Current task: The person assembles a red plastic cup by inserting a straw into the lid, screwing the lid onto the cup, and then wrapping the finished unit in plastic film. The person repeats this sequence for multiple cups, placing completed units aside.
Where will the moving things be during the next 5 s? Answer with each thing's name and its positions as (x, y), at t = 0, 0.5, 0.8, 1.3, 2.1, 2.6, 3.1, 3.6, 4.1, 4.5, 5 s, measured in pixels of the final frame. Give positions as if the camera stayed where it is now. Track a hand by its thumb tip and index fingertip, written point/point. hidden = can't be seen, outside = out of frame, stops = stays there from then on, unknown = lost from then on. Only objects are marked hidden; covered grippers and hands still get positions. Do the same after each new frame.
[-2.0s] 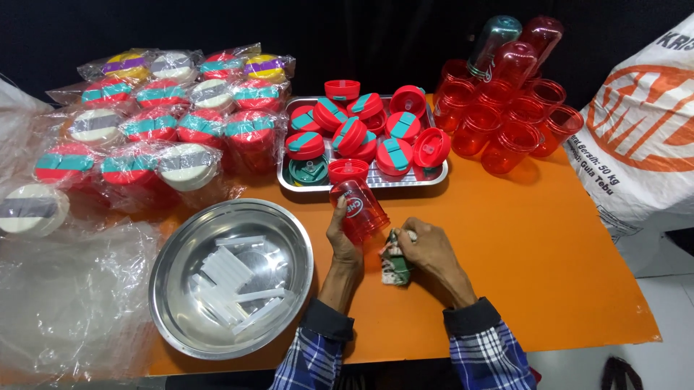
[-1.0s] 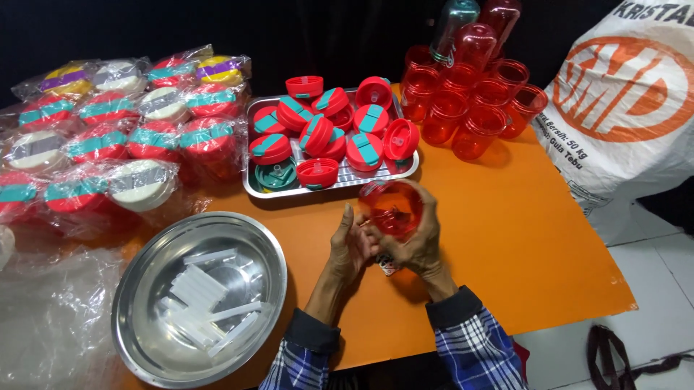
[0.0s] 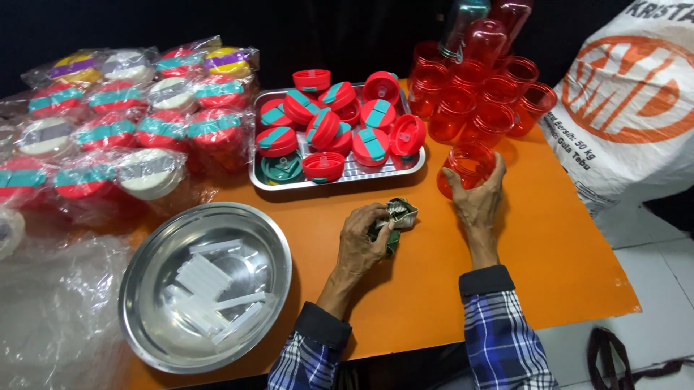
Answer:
green and white patterned cloth: (394, 221) (382, 224) (382, 224) (382, 224) (382, 224) (379, 232) (367, 231) (323, 201) (319, 209) (317, 218) (336, 197)
red lid with teal flap: (323, 166) (323, 166) (323, 166) (326, 163) (336, 217) (323, 214) (321, 215) (325, 216) (313, 212) (316, 209) (319, 212)
left hand: (392, 223)/(390, 215) (328, 204)/(315, 181) (325, 207)/(313, 179) (315, 203)/(305, 181) (300, 198)/(341, 196) (286, 196)/(311, 202) (288, 199)/(324, 188) (296, 199)/(321, 193) (279, 196)/(314, 192) (285, 194)/(320, 199) (284, 197)/(314, 200)
right hand: (444, 167)/(495, 151) (410, 191)/(424, 171) (324, 187)/(329, 167) (322, 178)/(329, 171) (337, 241)/(349, 231) (367, 260)/(384, 227) (363, 245)/(364, 235) (318, 230)/(326, 203) (330, 239)/(315, 224) (324, 252)/(313, 237) (357, 199)/(349, 193)

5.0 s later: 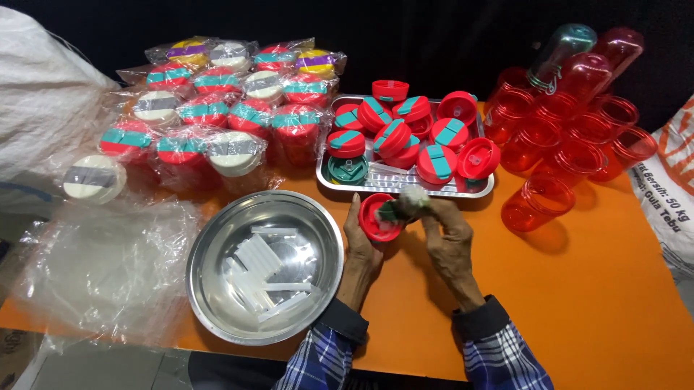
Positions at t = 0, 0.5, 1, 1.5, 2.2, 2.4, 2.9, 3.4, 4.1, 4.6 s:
green and white patterned cloth: (407, 205) (399, 206) (396, 221) (416, 224) (393, 227) (394, 229) (393, 223) (396, 223) (393, 216) (409, 214)
red lid with teal flap: (381, 217) (385, 222) (383, 218) (402, 232) (389, 218) (397, 223) (396, 226) (382, 220) (381, 219) (389, 222)
left hand: (351, 195)/(378, 204) (358, 200)/(386, 198) (356, 194)/(385, 206) (395, 206)/(417, 205) (370, 200)/(393, 201) (384, 200)/(410, 203) (379, 204)/(399, 211) (357, 199)/(381, 200) (360, 201)/(384, 198) (365, 197)/(393, 201)
right hand: (423, 211)/(417, 204) (393, 230)/(405, 221) (413, 230)/(399, 220) (419, 213)/(438, 206) (380, 261)/(379, 233) (398, 241)/(394, 216) (404, 230)/(395, 228) (391, 249)/(397, 232) (395, 236)/(393, 228) (426, 206)/(423, 221)

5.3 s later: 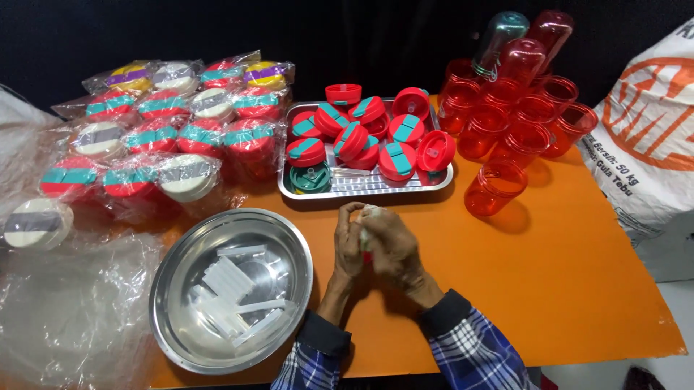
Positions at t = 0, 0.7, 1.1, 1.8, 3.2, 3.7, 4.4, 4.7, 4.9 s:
green and white patterned cloth: (368, 225) (375, 207) (375, 206) (356, 217) (379, 223) (361, 236) (393, 214) (381, 212) (388, 218)
red lid with teal flap: (365, 245) (371, 241) (370, 243) (339, 209) (361, 233) (346, 219) (345, 212) (360, 216) (367, 217)
left hand: (361, 219)/(365, 206) (356, 218)/(373, 206) (359, 224)/(380, 223) (322, 201)/(344, 203) (334, 210)/(357, 206) (333, 205)/(341, 208) (330, 210)/(341, 204) (368, 221)/(361, 202) (372, 223)/(359, 202)
right hand: (364, 232)/(359, 221) (382, 208)/(365, 205) (373, 212)/(364, 204) (337, 243)/(326, 228) (386, 200)/(371, 212) (365, 226)/(365, 228) (399, 206)/(396, 201) (380, 218)/(378, 200) (392, 209)/(389, 200)

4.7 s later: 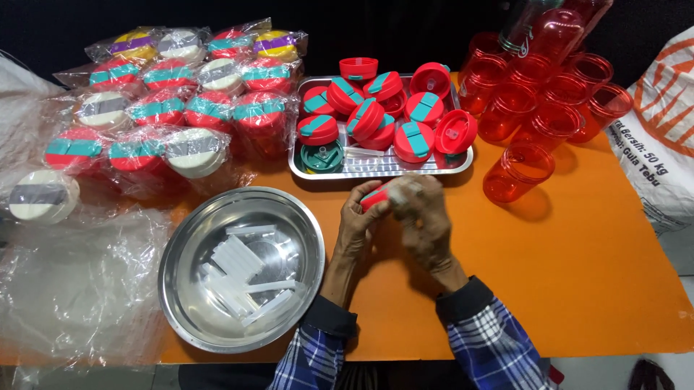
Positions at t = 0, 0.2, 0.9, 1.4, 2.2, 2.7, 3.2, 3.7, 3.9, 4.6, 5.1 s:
green and white patterned cloth: (400, 195) (407, 201) (406, 194) (366, 212) (394, 207) (389, 243) (468, 238) (458, 229) (457, 229) (472, 226) (472, 226)
red lid with teal flap: (375, 198) (381, 200) (391, 219) (375, 195) (377, 204) (373, 202) (404, 218) (400, 219) stops
left hand: (384, 204)/(376, 184) (387, 207)/(373, 184) (372, 193)/(400, 219) (344, 183)/(376, 194) (378, 198)/(365, 187) (392, 198)/(360, 185) (433, 237)/(401, 195) (422, 242)/(389, 196) (420, 242)/(388, 196) (376, 204)/(374, 192) (367, 191)/(368, 169)
right hand: (399, 201)/(398, 183) (411, 192)/(408, 182) (419, 183)/(407, 169) (364, 220)/(360, 198) (398, 208)/(389, 217) (400, 238)/(388, 229) (493, 237)/(497, 233) (456, 242)/(462, 229) (448, 242)/(457, 230) (410, 230)/(410, 221) (379, 159)/(376, 157)

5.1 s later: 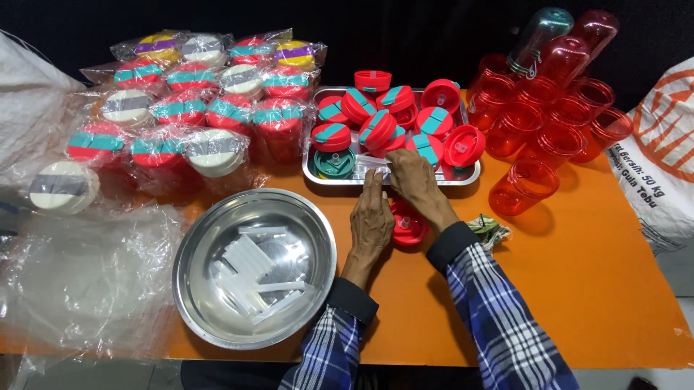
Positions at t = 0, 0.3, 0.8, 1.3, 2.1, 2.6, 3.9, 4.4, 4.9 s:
translucent plastic straw: (373, 161) (372, 162) (375, 163) (412, 185) (413, 199) (406, 201) (405, 206) stops
left hand: (381, 194)/(383, 173) (380, 193)/(383, 175) (384, 193)/(388, 179) (414, 224)/(399, 192) (419, 240)/(403, 202) (401, 219)/(398, 209) (402, 219)/(401, 211) stops
right hand: (391, 165)/(388, 162) (389, 165)/(387, 163) (396, 175)/(391, 162) (415, 198)/(414, 189) (404, 213)/(400, 203) (402, 210)/(398, 201) (399, 213)/(395, 198) (400, 214)/(400, 207) (399, 214)/(403, 209)

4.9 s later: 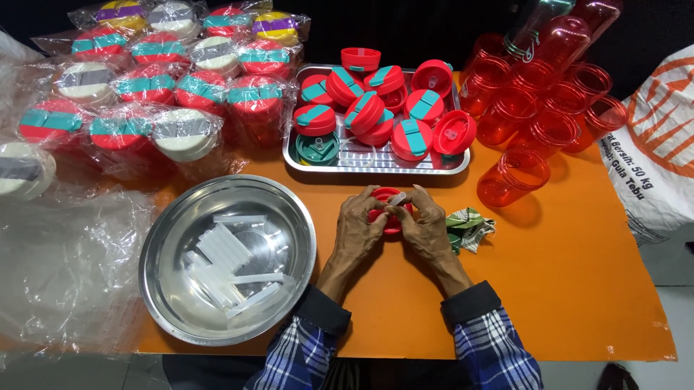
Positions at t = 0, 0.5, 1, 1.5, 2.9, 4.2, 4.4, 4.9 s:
green and white patterned cloth: (468, 230) (468, 230) (468, 230) (468, 230) (468, 230) (408, 239) (407, 232) (439, 218)
red lid with teal flap: (388, 210) (389, 209) (389, 209) (391, 209) (393, 208) (372, 199) (370, 201) (365, 198)
translucent plastic straw: (396, 200) (395, 201) (396, 202) (396, 202) (397, 200) (363, 169) (372, 169) (378, 170)
left hand: (387, 217)/(386, 208) (385, 216)/(385, 208) (387, 214)/(387, 209) (387, 215)/(387, 209) (393, 220)/(383, 185) (368, 199)/(358, 177) (355, 190)/(364, 178) (352, 190)/(355, 180)
right hand: (388, 207)/(391, 202) (388, 207)/(395, 203) (386, 207)/(395, 204) (387, 207)/(397, 204) (392, 206)/(402, 191) (412, 247)/(419, 234) (414, 238)/(415, 228) (441, 222)/(447, 207)

